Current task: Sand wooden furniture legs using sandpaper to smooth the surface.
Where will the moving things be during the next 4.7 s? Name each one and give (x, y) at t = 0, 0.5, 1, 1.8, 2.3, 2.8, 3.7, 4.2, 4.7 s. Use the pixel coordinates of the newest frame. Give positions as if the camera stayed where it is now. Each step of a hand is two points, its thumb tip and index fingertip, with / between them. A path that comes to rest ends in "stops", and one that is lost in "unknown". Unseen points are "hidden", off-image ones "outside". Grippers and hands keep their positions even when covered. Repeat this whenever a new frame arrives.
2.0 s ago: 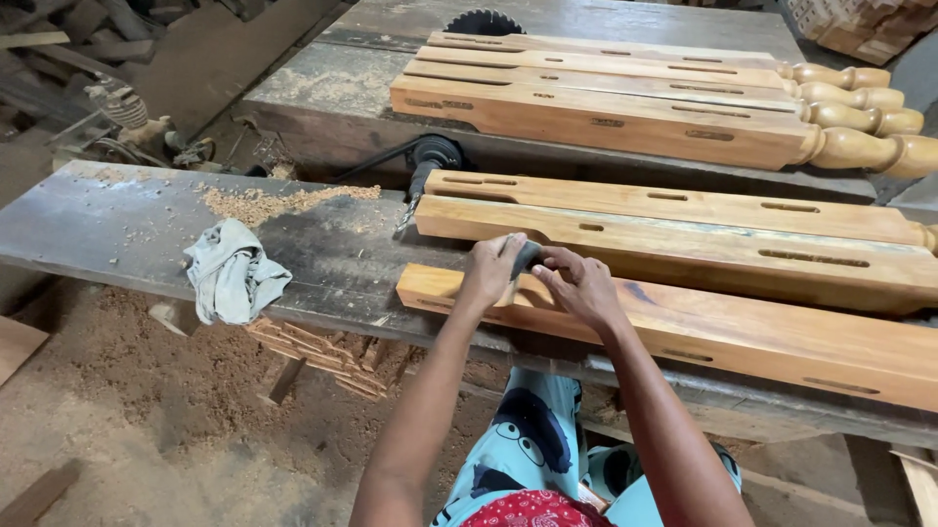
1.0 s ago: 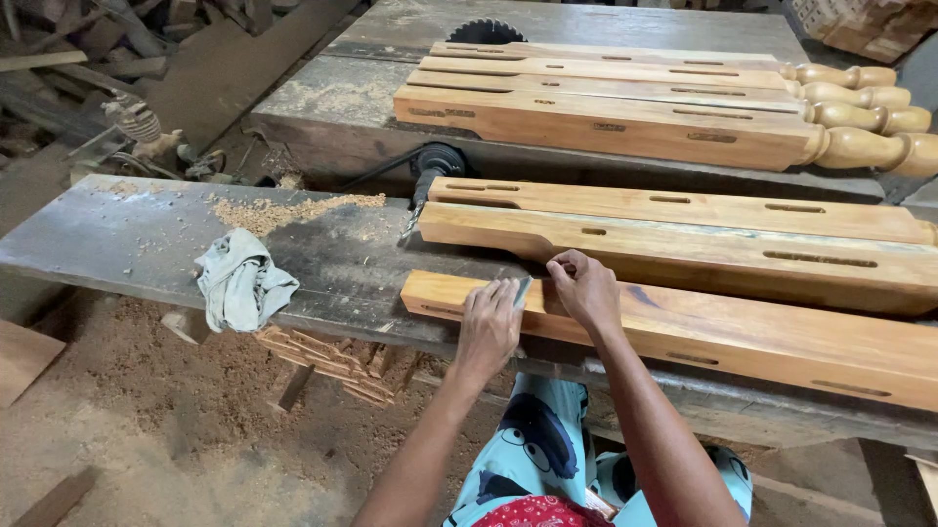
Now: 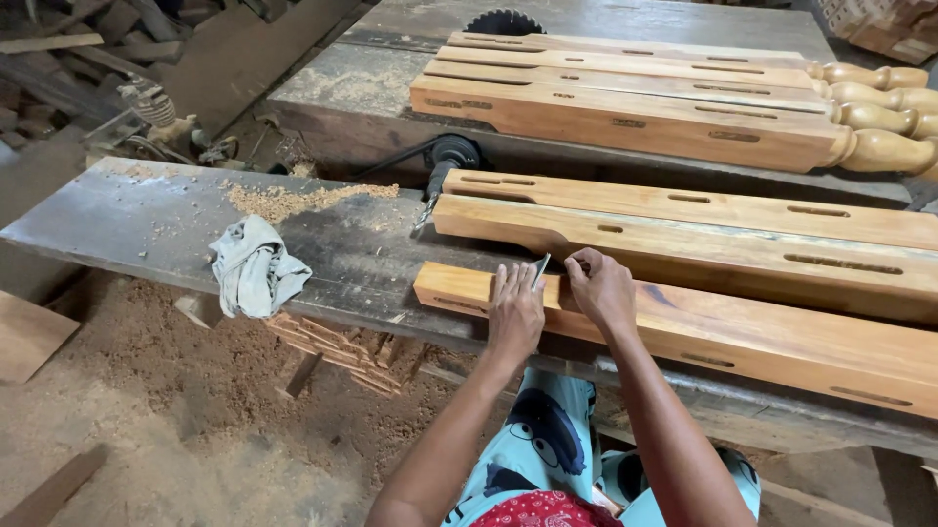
dark gray folded sandpaper: (539, 272) (539, 267) (540, 270) (529, 298) (527, 300) (531, 297) (541, 270) (480, 298) (465, 292)
left hand: (540, 287)/(530, 268) (539, 284)/(531, 265) (539, 286)/(531, 267) (531, 314)/(522, 291) (528, 316)/(521, 292) (529, 313)/(524, 291) (541, 290)/(534, 270) (489, 306)/(481, 281) (488, 314)/(480, 289)
right hand: (568, 258)/(572, 257) (568, 260)/(572, 260) (568, 260)/(572, 260) (570, 257)/(575, 258) (571, 256)/(576, 258) (571, 258)/(576, 259) (572, 258)/(576, 259) (528, 304)/(521, 286) (525, 312)/(535, 273)

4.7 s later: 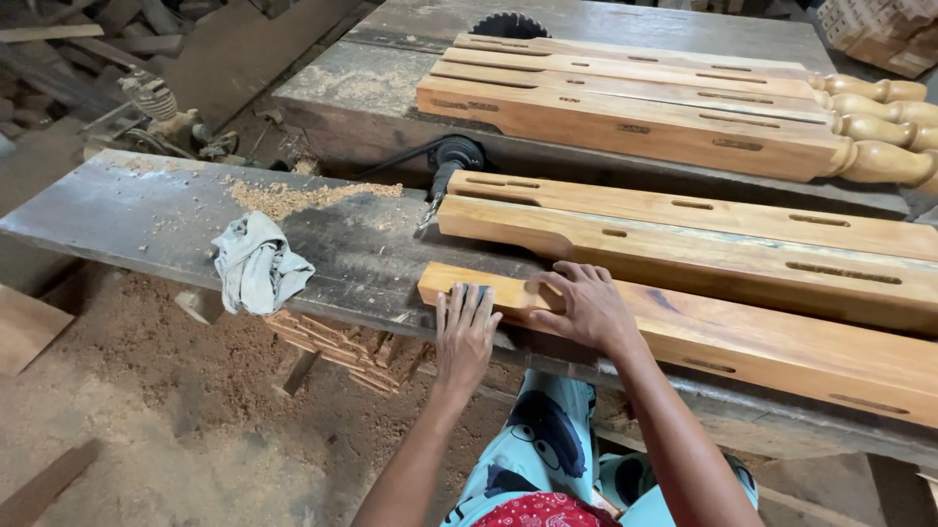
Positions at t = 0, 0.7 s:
left hand: (494, 316)/(487, 291) (443, 294)/(445, 275)

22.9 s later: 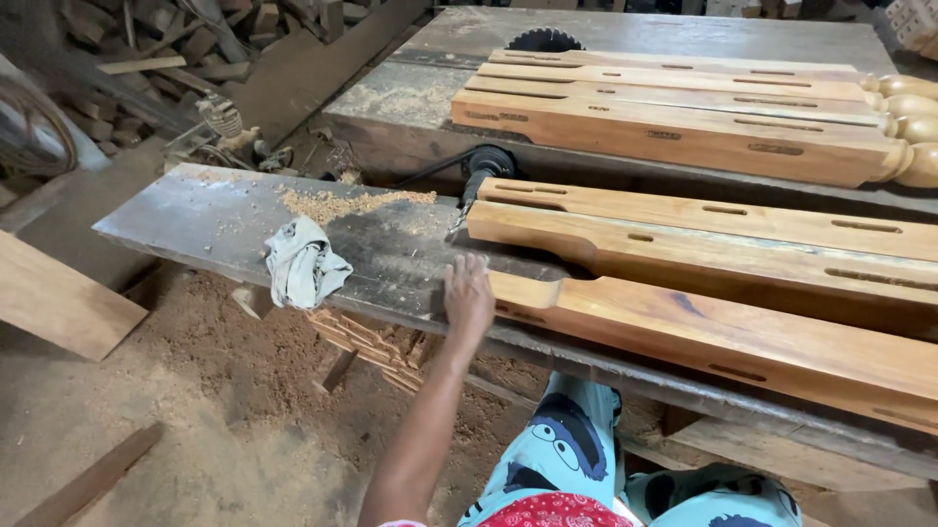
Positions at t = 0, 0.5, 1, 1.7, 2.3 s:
dark gray folded sandpaper: hidden hidden (567, 294) (666, 336) (733, 340)
left hand: (486, 271)/(482, 257) (485, 278)/(481, 260) (562, 308)/(567, 289) (676, 346)/(671, 317) (692, 309)/(703, 308)

